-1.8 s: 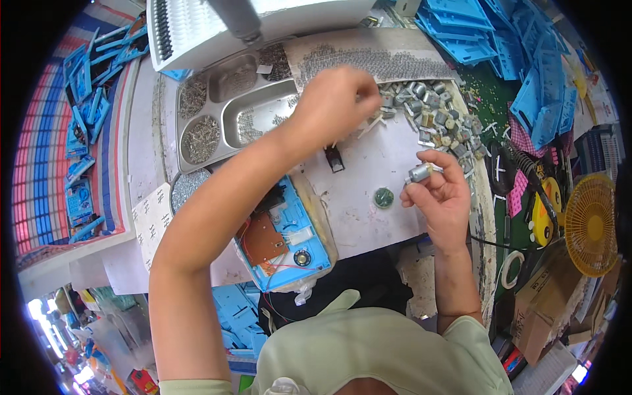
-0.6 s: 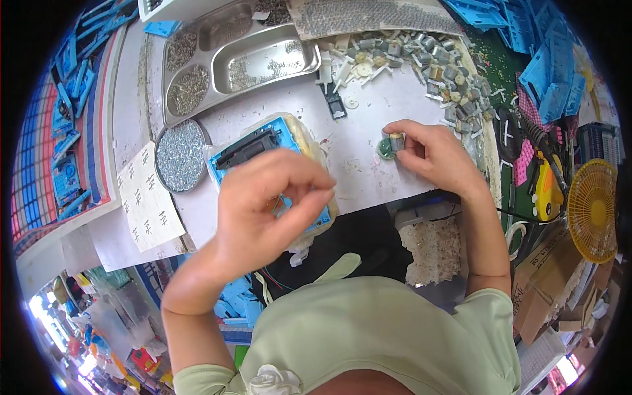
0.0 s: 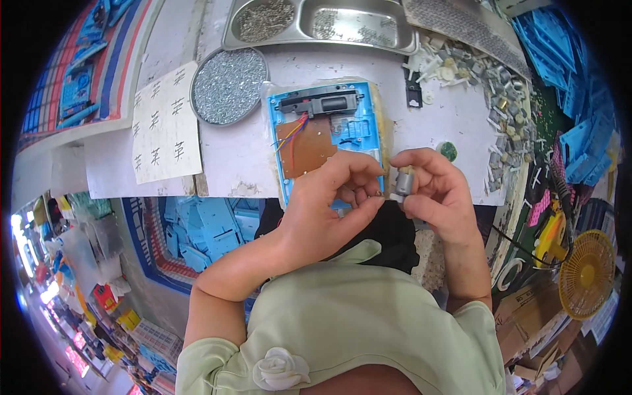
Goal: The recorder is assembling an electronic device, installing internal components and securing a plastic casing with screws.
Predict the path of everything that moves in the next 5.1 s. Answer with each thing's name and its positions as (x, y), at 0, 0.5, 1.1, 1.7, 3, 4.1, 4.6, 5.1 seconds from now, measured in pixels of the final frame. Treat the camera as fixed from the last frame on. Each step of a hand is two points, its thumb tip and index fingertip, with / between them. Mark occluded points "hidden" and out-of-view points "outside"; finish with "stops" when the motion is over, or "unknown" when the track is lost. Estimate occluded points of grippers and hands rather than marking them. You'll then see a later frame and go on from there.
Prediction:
small silver motor: (403, 183) (388, 184) (378, 202) (381, 181) hidden hidden (357, 132) (367, 131)
thin yellow wire: (288, 136) (288, 136) (288, 136) (288, 136) (303, 138) (345, 119) (333, 117) (360, 133)
left hand: (370, 202)/(374, 172) (366, 202)/(366, 170) (359, 204)/(358, 195) (349, 193)/(352, 177) (308, 161)/(304, 153) (340, 126)/(341, 118) (331, 126)/(332, 115) (351, 137)/(354, 129)
right hand: (400, 204)/(388, 158) (379, 204)/(382, 157) (381, 210)/(382, 195) (389, 191)/(388, 178) (335, 136)/(321, 127) (352, 128)/(357, 116) (358, 151)/(363, 142) (409, 197)/(411, 188)

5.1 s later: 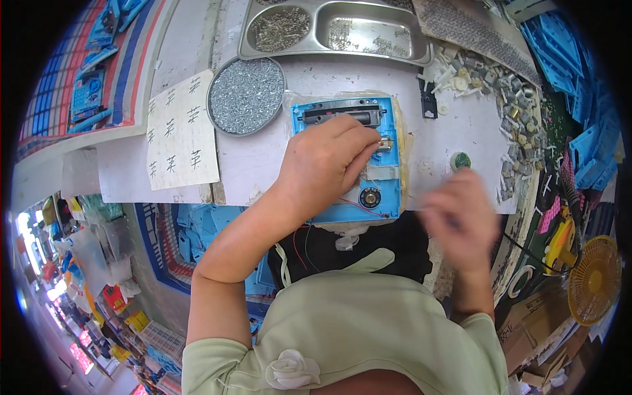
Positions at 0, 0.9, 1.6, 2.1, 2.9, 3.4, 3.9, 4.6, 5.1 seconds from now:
black soldering iron: (573, 199) (578, 240) (419, 103) (467, 178) (436, 162) (441, 168) (445, 169) (460, 150) (455, 132)
right hand: (426, 208)/(428, 200) (566, 279)/(574, 259) (392, 153)/(407, 118) (457, 211)/(471, 191) (435, 208)/(446, 191) (437, 211)/(448, 195) (441, 210)/(453, 194) (441, 204)/(452, 188) (436, 197)/(446, 181)

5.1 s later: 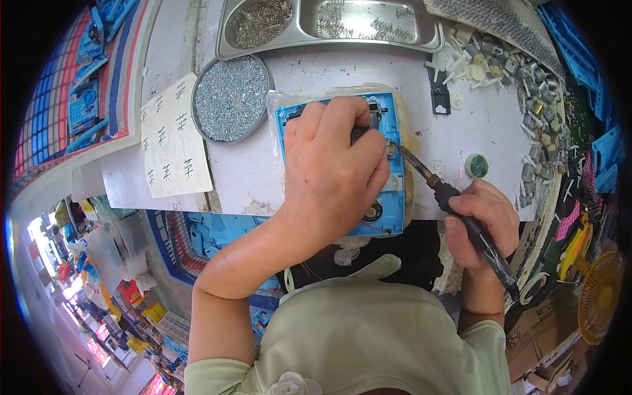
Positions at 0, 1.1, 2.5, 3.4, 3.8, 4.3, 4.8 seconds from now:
black soldering iron: (458, 210) (470, 215) (478, 210) (468, 178) (475, 179) (468, 193) (457, 209)
thin yellow wire: hidden hidden (355, 152) (363, 160) (385, 150) stops
left hand: (373, 156)/(374, 147) (375, 156)/(376, 149) (330, 185)/(349, 172) (355, 154)/(364, 146) (372, 154)/(379, 145) (369, 152)/(378, 141) (374, 154)/(377, 145)
right hand: (443, 213)/(456, 197) (456, 217)/(468, 204) (466, 211)/(482, 194) (449, 189)/(464, 157) (459, 193)/(474, 163) (453, 207)/(468, 182) (443, 220)/(454, 197)

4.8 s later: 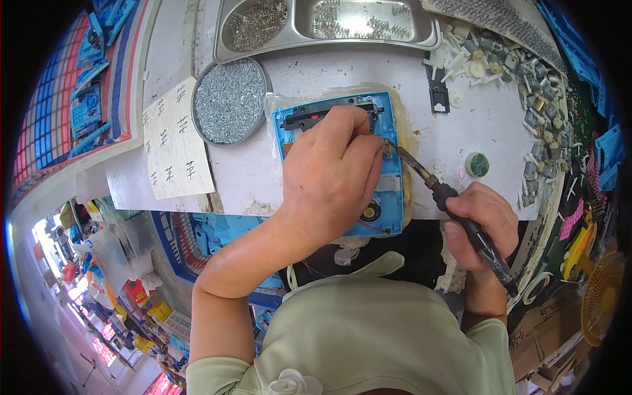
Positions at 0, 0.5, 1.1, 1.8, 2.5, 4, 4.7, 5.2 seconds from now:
black soldering iron: (455, 209) (463, 213) (471, 216) (470, 217) (468, 215) (454, 211) (465, 213) (466, 213)
right hand: (442, 220)/(452, 198) (450, 224)/(461, 202) (457, 228)/(470, 207) (457, 228)/(468, 208) (452, 227)/(465, 205) (438, 220)/(448, 200) (449, 223)/(460, 204) (450, 223)/(461, 205)

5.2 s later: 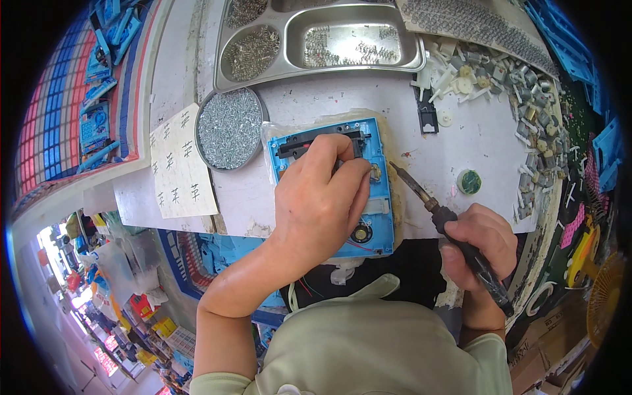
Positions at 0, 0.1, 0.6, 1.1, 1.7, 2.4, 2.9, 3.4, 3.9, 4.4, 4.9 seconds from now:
black soldering iron: (454, 231) (455, 231) (455, 233) (455, 236) (464, 239) (457, 238) (449, 239) (391, 138) (377, 145) (369, 147) (429, 178)
thin red wire: hidden hidden hidden hidden hidden (312, 170) (338, 175) (350, 165) (348, 172) (344, 172) (335, 166)
left hand: (355, 176)/(363, 164) (356, 176)/(364, 164) (355, 176)/(363, 164) (351, 181)/(357, 164) (332, 211)/(355, 196) (299, 182)/(298, 175) (344, 179)/(340, 176) (343, 176)/(344, 166) (346, 180)/(340, 172) (341, 180)/(335, 172) (333, 178)/(325, 173)
right hand: (440, 241)/(448, 223) (441, 241)/(449, 223) (441, 243)/(450, 224) (442, 244)/(452, 226) (453, 248)/(466, 227) (445, 248)/(458, 226) (438, 248)/(449, 228) (370, 173)/(367, 118) (359, 178)/(350, 124) (360, 170)/(343, 131) (405, 194)/(420, 167)

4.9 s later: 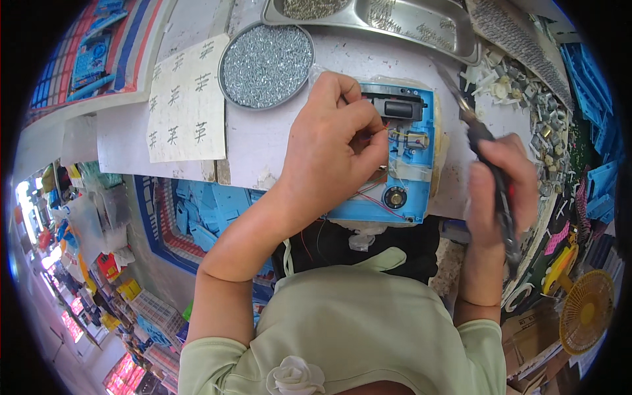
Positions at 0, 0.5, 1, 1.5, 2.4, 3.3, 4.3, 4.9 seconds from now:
black soldering iron: (487, 156) (466, 193) (455, 191) (456, 191) (453, 183) (455, 180) (483, 196) (495, 203)
left hand: (380, 137)/(375, 130) (376, 132)/(365, 128) (375, 129)/(365, 125) (376, 128)/(364, 125) (376, 127)/(364, 127) (374, 122)/(366, 124) (374, 123)/(364, 123) (375, 136)/(387, 127)
right hand: (460, 166)/(482, 145) (449, 201)/(470, 178) (437, 196)/(453, 175) (437, 197)/(450, 179) (438, 185)/(447, 165) (440, 184)/(450, 165) (468, 206)/(489, 185) (481, 209)/(501, 191)

